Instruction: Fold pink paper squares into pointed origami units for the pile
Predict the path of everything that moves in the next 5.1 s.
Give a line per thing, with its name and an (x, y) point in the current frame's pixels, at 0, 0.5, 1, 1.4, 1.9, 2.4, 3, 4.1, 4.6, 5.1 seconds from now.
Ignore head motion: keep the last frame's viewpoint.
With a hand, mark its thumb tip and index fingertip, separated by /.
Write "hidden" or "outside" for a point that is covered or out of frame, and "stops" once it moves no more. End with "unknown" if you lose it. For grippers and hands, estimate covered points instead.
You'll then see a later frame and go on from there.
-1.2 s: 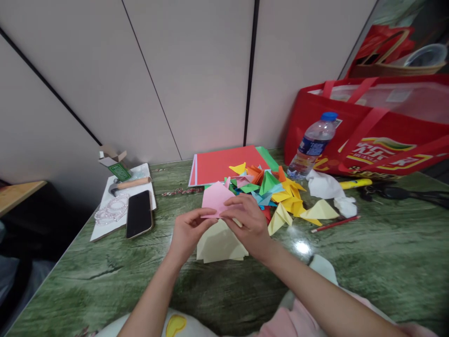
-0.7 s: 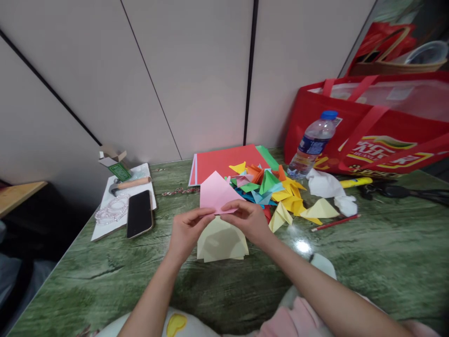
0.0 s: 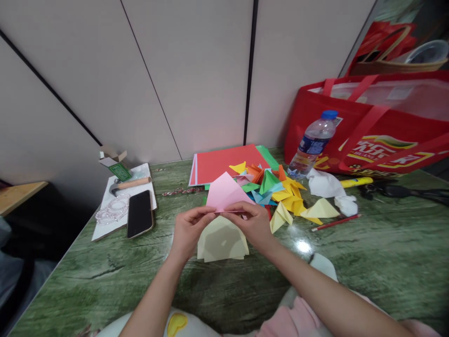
left hand: (215, 216)/(215, 211) (216, 217)/(215, 211) (210, 213)/(210, 211) (212, 213)/(212, 210) (212, 213)/(212, 208) (213, 213)/(211, 205) (216, 214)/(211, 198) (221, 218)/(220, 212) (221, 218)/(221, 216) (222, 217)/(220, 216)
right hand: (223, 214)/(225, 213) (222, 215)/(223, 215) (224, 213)/(226, 212) (225, 210)/(230, 213) (226, 209)/(234, 216) (226, 209)/(236, 207) (227, 209)/(230, 200) (226, 211)/(230, 205) (223, 214)/(227, 207) (221, 217)/(229, 199)

